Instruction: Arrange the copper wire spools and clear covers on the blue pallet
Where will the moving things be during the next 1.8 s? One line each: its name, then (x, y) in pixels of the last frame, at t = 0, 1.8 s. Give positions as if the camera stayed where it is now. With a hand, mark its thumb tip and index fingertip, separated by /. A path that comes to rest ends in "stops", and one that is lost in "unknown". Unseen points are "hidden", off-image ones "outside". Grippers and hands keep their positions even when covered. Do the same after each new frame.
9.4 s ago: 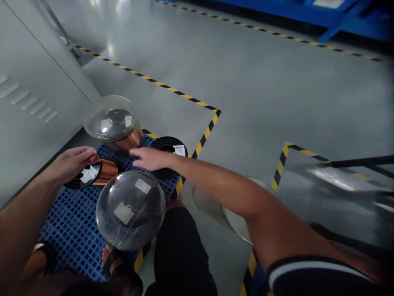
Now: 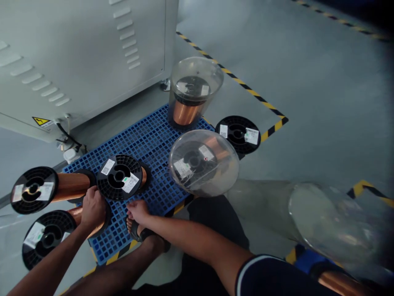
copper wire spool with black flange: (122, 177) (112, 206)
left hand: (102, 198)/(104, 195) (123, 189)/(115, 175)
right hand: (127, 206)/(126, 210) (288, 239)/(278, 228)

